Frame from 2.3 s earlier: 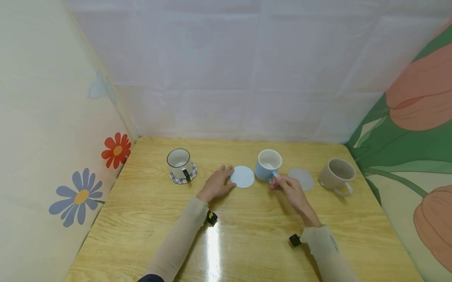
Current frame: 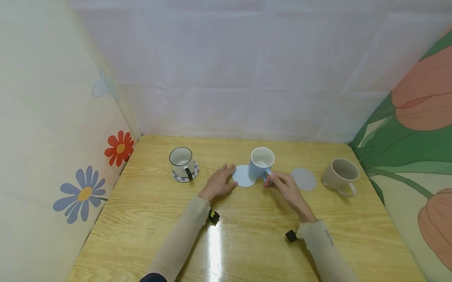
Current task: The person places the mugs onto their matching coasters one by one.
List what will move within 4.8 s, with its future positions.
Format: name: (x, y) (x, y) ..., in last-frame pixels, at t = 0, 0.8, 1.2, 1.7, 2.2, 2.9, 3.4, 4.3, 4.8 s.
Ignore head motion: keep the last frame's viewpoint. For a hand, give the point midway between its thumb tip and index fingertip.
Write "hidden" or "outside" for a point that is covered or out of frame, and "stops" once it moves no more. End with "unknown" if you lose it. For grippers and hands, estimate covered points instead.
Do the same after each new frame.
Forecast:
light blue mug: (261, 163) (256, 164) (254, 165) (252, 165) (250, 165) (248, 167) stops
right hand: (273, 181) (267, 180) (266, 181) (264, 181) (261, 181) (259, 182) stops

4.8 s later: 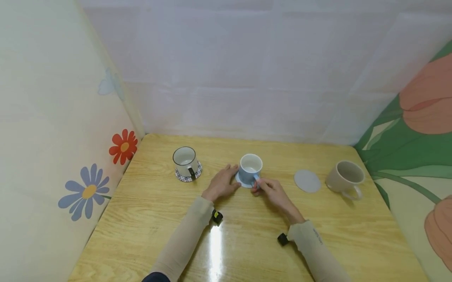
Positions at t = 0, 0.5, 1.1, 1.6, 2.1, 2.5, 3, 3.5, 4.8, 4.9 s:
left hand: (244, 176) (243, 177) (243, 172) (246, 165) (252, 162) (259, 163) (269, 161) (278, 161) (297, 174) (297, 174)
right hand: (260, 185) (260, 186) (266, 185) (277, 183) (289, 179) (298, 178) (309, 176) (319, 173) (346, 171) (346, 172)

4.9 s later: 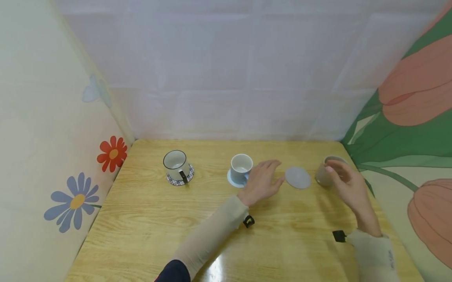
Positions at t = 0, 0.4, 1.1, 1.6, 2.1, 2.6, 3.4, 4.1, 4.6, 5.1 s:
left hand: (287, 171) (289, 170) (292, 172) (294, 172) (295, 172) (297, 171) (297, 172) (297, 176) stops
right hand: (333, 166) (338, 166) (347, 170) (355, 174) (357, 177) (355, 183) (347, 185) stops

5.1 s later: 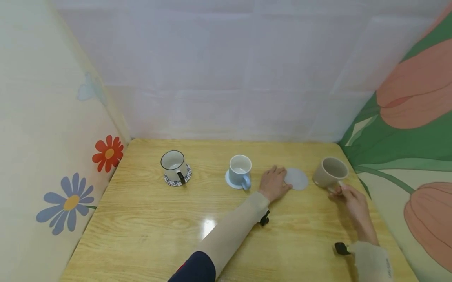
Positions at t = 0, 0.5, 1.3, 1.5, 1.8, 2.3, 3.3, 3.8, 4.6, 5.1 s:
large taupe mug: (331, 173) (329, 173) (329, 171) (328, 171) (328, 171) (324, 171) (316, 169) (313, 169) (309, 170) (306, 171)
right hand: (344, 189) (343, 190) (341, 189) (342, 189) (341, 188) (339, 188) (331, 187) (328, 188) (324, 188) (321, 188)

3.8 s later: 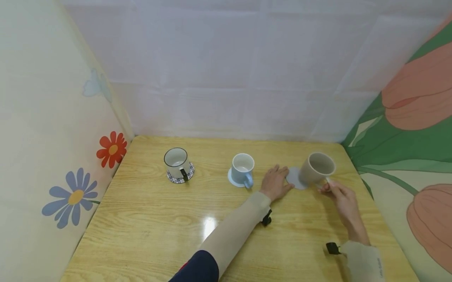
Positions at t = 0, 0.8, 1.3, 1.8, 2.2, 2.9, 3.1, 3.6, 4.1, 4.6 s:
large taupe mug: (316, 169) (312, 170) (308, 170) stops
right hand: (331, 188) (326, 187) (323, 188) (322, 188) (321, 187) (319, 187) (320, 187) (319, 185) stops

